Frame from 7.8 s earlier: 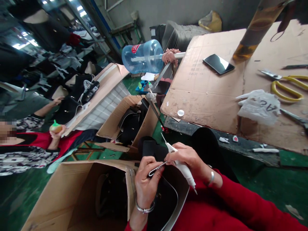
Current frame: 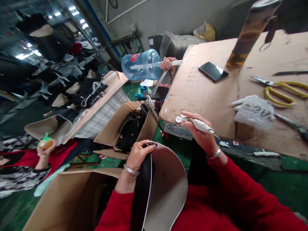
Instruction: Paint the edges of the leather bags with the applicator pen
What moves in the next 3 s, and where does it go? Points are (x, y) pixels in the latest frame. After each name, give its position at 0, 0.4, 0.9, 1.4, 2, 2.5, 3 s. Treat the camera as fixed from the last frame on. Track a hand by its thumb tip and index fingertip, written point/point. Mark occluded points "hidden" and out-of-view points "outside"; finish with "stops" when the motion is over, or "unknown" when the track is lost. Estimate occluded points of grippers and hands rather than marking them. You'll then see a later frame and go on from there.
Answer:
white applicator pen: (200, 126) (204, 115) (202, 116) (217, 110) (196, 124) (194, 125) (199, 118)
black leather bag with beige lining: (160, 186) (171, 171) (174, 169) (173, 172) (173, 176) stops
left hand: (157, 146)/(156, 145) (169, 136)/(167, 136) (175, 135)/(173, 134) (174, 137)/(172, 136) (174, 139)/(173, 139) (173, 139)/(172, 139) (170, 139)/(169, 141)
right hand: (184, 123)/(182, 116) (191, 116)/(190, 116) (190, 117)/(189, 117) (203, 108)/(200, 108) (184, 126)/(183, 132) (182, 127)/(182, 133) (187, 119)/(187, 127)

